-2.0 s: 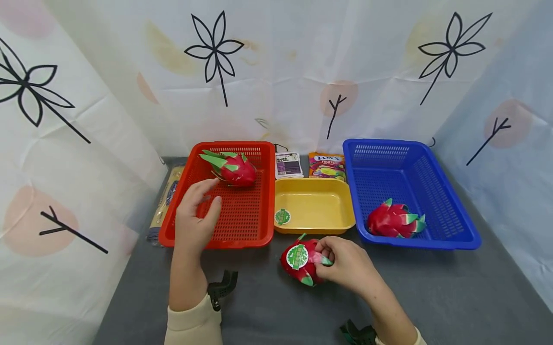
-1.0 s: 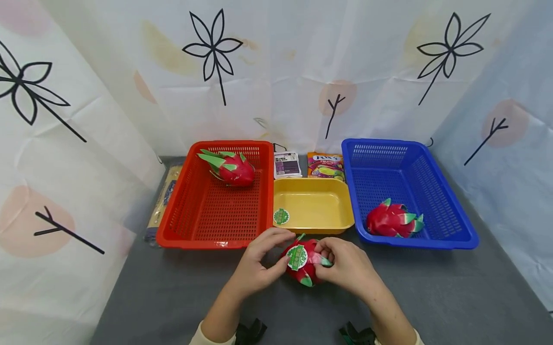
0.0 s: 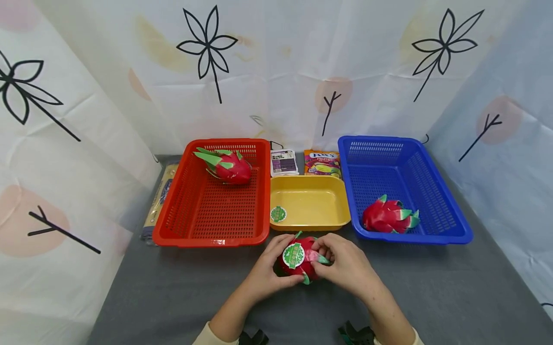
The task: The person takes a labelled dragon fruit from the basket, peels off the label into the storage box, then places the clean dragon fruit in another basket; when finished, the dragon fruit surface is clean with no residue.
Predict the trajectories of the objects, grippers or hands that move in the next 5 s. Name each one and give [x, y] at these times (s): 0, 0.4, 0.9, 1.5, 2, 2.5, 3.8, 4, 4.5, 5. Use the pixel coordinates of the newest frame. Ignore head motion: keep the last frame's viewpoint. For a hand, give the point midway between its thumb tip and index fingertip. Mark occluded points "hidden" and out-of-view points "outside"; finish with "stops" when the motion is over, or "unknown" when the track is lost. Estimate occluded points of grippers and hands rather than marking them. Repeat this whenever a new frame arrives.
round green and white label: [293, 255] [293, 255] [293, 255] [297, 233] [293, 184] [287, 171] [285, 197] stops
right hand: [312, 260] [303, 250] [297, 248] [302, 225] [304, 180] [294, 169] [292, 190] [291, 181] [309, 169] [359, 170]

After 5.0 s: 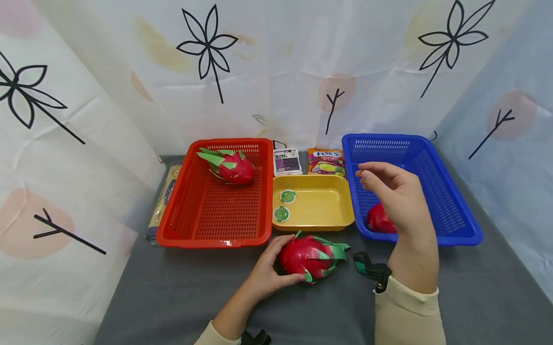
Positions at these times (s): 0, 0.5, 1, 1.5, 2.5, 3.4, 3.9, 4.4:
pink dragon fruit: [306, 259] [308, 261] [308, 264] [307, 265] [317, 276] [375, 189] [394, 153] [392, 161]
left hand: [299, 257] [300, 258] [301, 261] [300, 260] [301, 267] [350, 194] [377, 158] [384, 161]
right hand: [362, 169] [415, 177] [460, 190] [467, 206] stops

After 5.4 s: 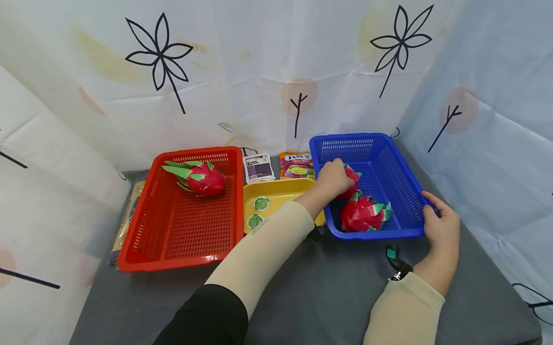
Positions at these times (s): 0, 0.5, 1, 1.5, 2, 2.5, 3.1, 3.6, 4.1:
left hand: [347, 175] [357, 159] [351, 152] [284, 152] [193, 168] [124, 205] [105, 227] [124, 230] [124, 230]

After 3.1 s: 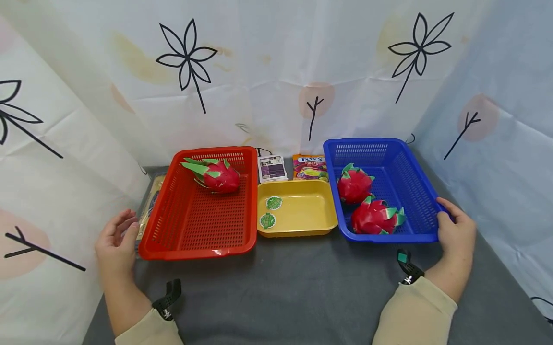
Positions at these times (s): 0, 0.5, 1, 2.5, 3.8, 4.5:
left hand: [129, 216] [144, 221] stops
right hand: [443, 205] [443, 205] [445, 204] [340, 183] [227, 159] [218, 160]

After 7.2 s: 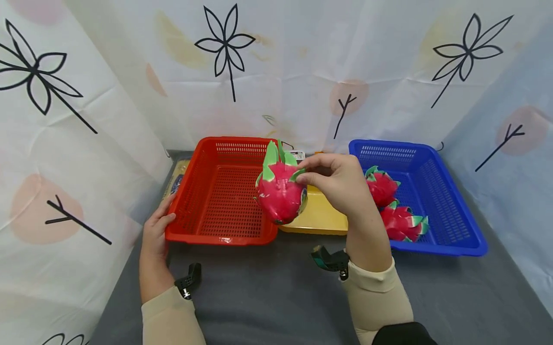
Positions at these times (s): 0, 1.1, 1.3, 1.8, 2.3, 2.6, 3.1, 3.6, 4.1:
pink dragon fruit with long green leaves: [280, 191] [337, 270] [343, 286] [340, 284] [327, 279] [323, 276] [321, 271] [319, 265] [319, 263]
round green and white label: [303, 201] [358, 288] [364, 304] [352, 302] [331, 293] [325, 286] [320, 276] [316, 266] [315, 261]
left hand: [170, 202] [169, 201] [169, 201] [168, 203] [158, 197] [166, 194] [247, 215] [296, 248] [313, 261]
right hand: [296, 173] [357, 262] [362, 277] [351, 275] [334, 266] [329, 260] [323, 251] [319, 242] [319, 238]

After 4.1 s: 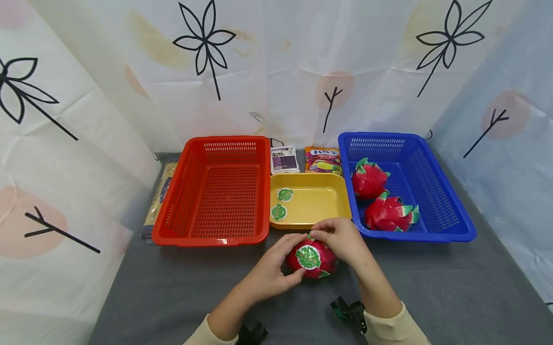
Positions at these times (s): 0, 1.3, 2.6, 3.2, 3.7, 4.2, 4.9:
pink dragon fruit with long green leaves: [312, 258] [309, 250] [310, 251] [309, 250] [311, 250] [309, 249] [307, 247]
round green and white label: [308, 257] [304, 248] [307, 251] [304, 248] [306, 217] [303, 190] [301, 209]
right hand: [312, 233] [320, 260] [318, 255] [312, 254] [317, 218] [311, 189] [308, 207]

